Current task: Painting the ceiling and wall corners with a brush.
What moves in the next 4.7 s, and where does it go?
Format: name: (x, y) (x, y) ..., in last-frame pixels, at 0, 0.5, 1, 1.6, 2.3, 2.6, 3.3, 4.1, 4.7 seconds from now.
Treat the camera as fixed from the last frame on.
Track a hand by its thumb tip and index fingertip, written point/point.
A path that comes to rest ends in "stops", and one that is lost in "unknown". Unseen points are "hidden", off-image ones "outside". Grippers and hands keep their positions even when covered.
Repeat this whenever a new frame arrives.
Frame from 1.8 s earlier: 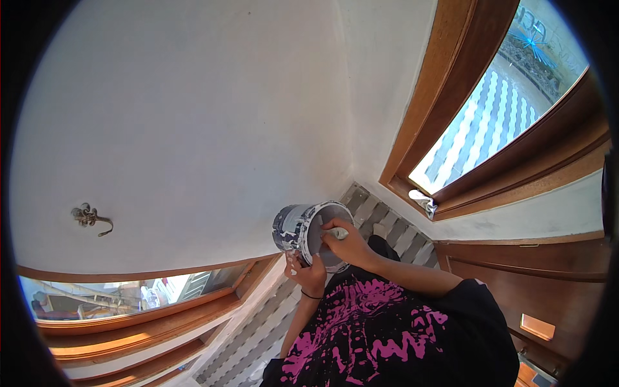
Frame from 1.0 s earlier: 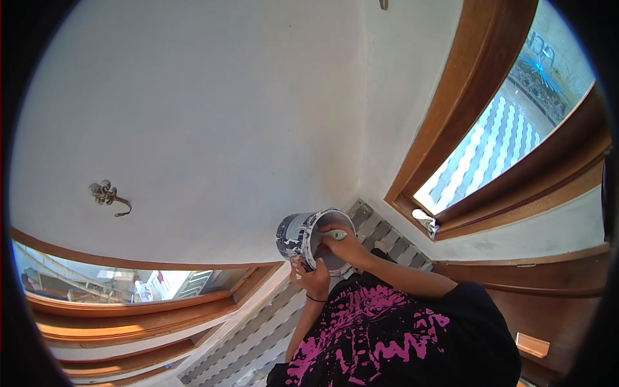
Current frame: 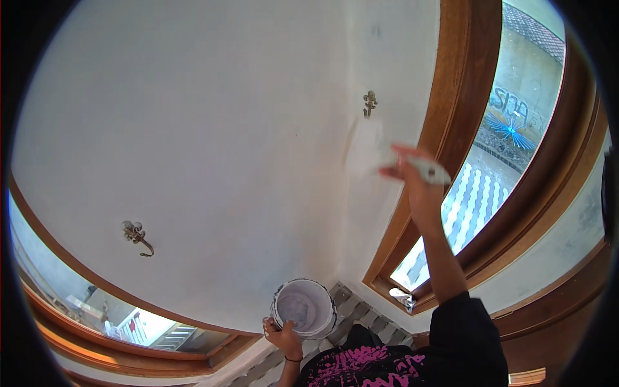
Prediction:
paint bucket: (304, 308) (296, 315) (301, 313) (302, 317) (298, 317) (291, 324) (293, 324) (288, 330) (291, 331)
wide white paintbrush: (389, 157) (379, 101) (354, 123) (349, 70) (365, 178) (363, 153) (355, 179) (338, 234) (342, 149)
left hand: (290, 322)/(277, 323) (283, 330)/(271, 332) (287, 326)/(276, 327) (289, 329)/(277, 330) (285, 330)/(273, 331) (278, 337)/(267, 336) (280, 338)/(271, 339) (275, 343)/(266, 342) (278, 344)/(268, 343)
right hand: (403, 159)/(395, 149) (377, 99)/(372, 93) (353, 136)/(350, 123) (350, 86)/(350, 75) (367, 182)/(364, 177) (374, 152)/(368, 150) (363, 174)/(359, 173) (348, 228)/(346, 226) (361, 149)/(355, 147)

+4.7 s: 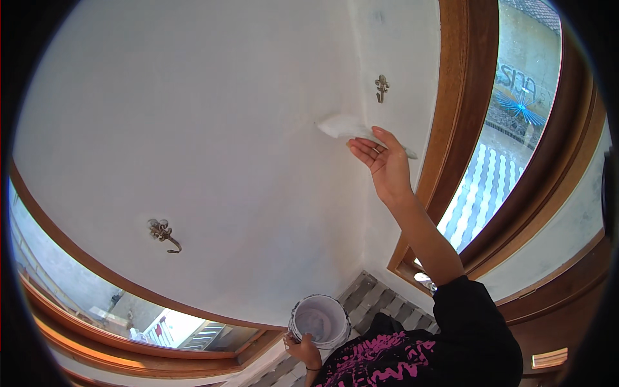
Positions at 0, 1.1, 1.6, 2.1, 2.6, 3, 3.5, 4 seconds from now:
paint bucket: (320, 321) (338, 329) (341, 359) (367, 346) (391, 337) (396, 335) (387, 328) (354, 307)
wide white paintbrush: (360, 134) (340, 99) (363, 254) (440, 327) (416, 337) (417, 336) (430, 329) (412, 294)
left hand: (307, 335)/(298, 335) (324, 345)/(315, 342) (327, 375)/(317, 378) (357, 362)/(342, 357) (390, 355)/(375, 351) (397, 355)/(379, 347) (372, 342)/(356, 338) (335, 320)/(320, 319)
right hand: (378, 132)/(371, 131) (350, 107)/(344, 106) (368, 251)/(365, 252) (452, 326)/(443, 324) (418, 340)/(415, 336) (414, 339)/(411, 333) (444, 334)/(435, 329) (430, 295)/(415, 287)

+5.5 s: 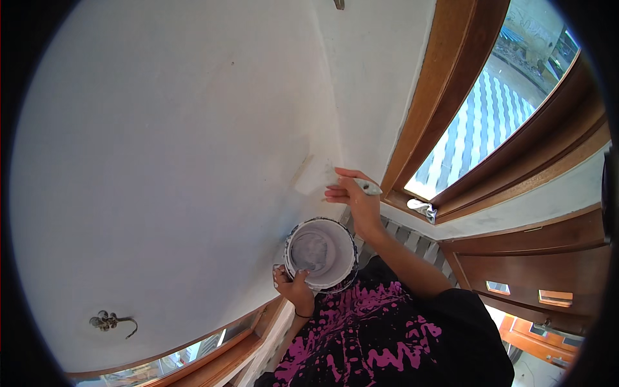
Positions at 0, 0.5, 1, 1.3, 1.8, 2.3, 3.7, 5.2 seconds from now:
paint bucket: (320, 253) (327, 261) (324, 269) (320, 268) (312, 265) (318, 265) (327, 253) (317, 264)
wide white paintbrush: (332, 180) (313, 126) (375, 259) (348, 280) (329, 267) (334, 268) (378, 222) (344, 97)
left hand: (304, 269)/(290, 268) (308, 277)/(293, 277) (310, 288)/(294, 285) (308, 286)/(296, 288) (312, 284)/(305, 287) (326, 282)/(314, 285) (308, 267)/(300, 264) (302, 282)/(292, 282)
right hand: (344, 177)/(336, 172) (342, 132)/(326, 121) (393, 268)/(384, 261) (350, 285)/(347, 277) (327, 270)/(329, 263) (326, 267)/(329, 260) (406, 226)/(396, 220) (365, 97)/(356, 92)

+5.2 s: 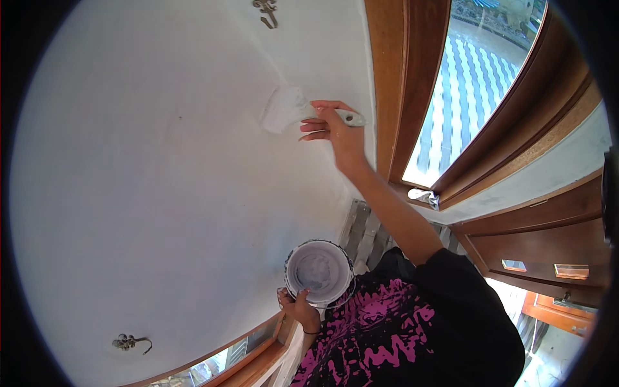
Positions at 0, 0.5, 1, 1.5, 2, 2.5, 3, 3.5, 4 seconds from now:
wide white paintbrush: (306, 112) (282, 140) (281, 143) (261, 136) (296, 148) (297, 93) (288, 116) (296, 113) (305, 125)
right hand: (325, 108)/(317, 104) (289, 135)/(283, 135) (294, 142)/(286, 139) (263, 126)/(259, 130) (313, 149)/(305, 144) (304, 107)/(303, 92) (297, 129)/(294, 110) (303, 125)/(300, 114) (312, 131)/(308, 121)

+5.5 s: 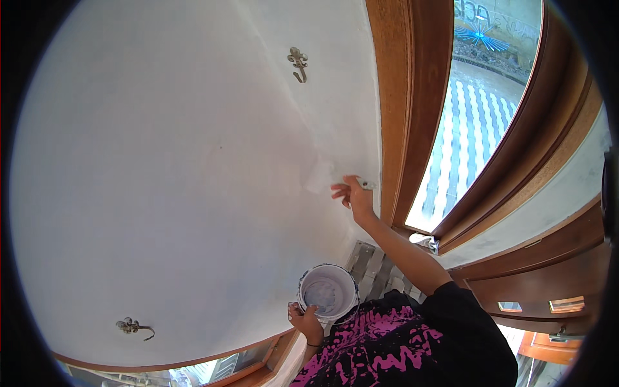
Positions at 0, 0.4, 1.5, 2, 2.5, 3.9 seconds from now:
wide white paintbrush: (336, 179) (323, 168) (276, 73) (323, 143) (292, 90) (340, 184)
right hand: (347, 176)/(345, 178) (333, 162)/(330, 166) (280, 83)/(276, 70) (328, 156)/(331, 148) (297, 107)/(305, 101) (343, 181)/(341, 183)

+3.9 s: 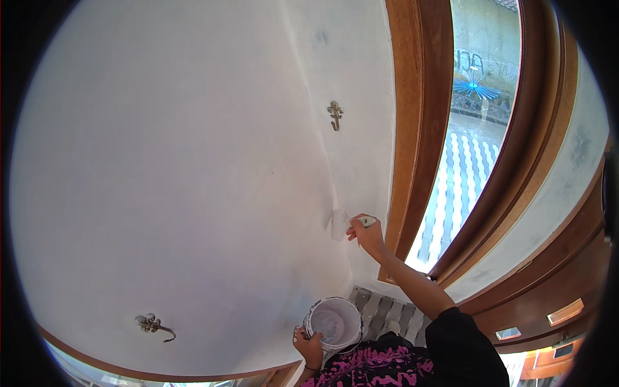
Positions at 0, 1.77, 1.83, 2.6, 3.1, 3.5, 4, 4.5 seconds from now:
paint bucket: (334, 323) (332, 328) (331, 330) (322, 327) (320, 327) (330, 328) (332, 320) (333, 326)
wide white paintbrush: (350, 223) (381, 291) (377, 304) (341, 323) (335, 322) (337, 322) (371, 304) (381, 160)
left hand: (322, 334)/(308, 334) (319, 339)/(305, 334) (318, 341)/(305, 335) (323, 339)/(315, 345) (323, 339)/(311, 336) (324, 335)/(311, 332) (319, 330)/(311, 334) (321, 333)/(310, 338)
right hand: (353, 221)/(351, 222) (398, 276)/(393, 283) (394, 293)/(388, 299) (334, 322)/(336, 323) (327, 320)/(328, 318) (333, 325)/(332, 327) (390, 297)/(385, 301) (401, 153)/(393, 157)

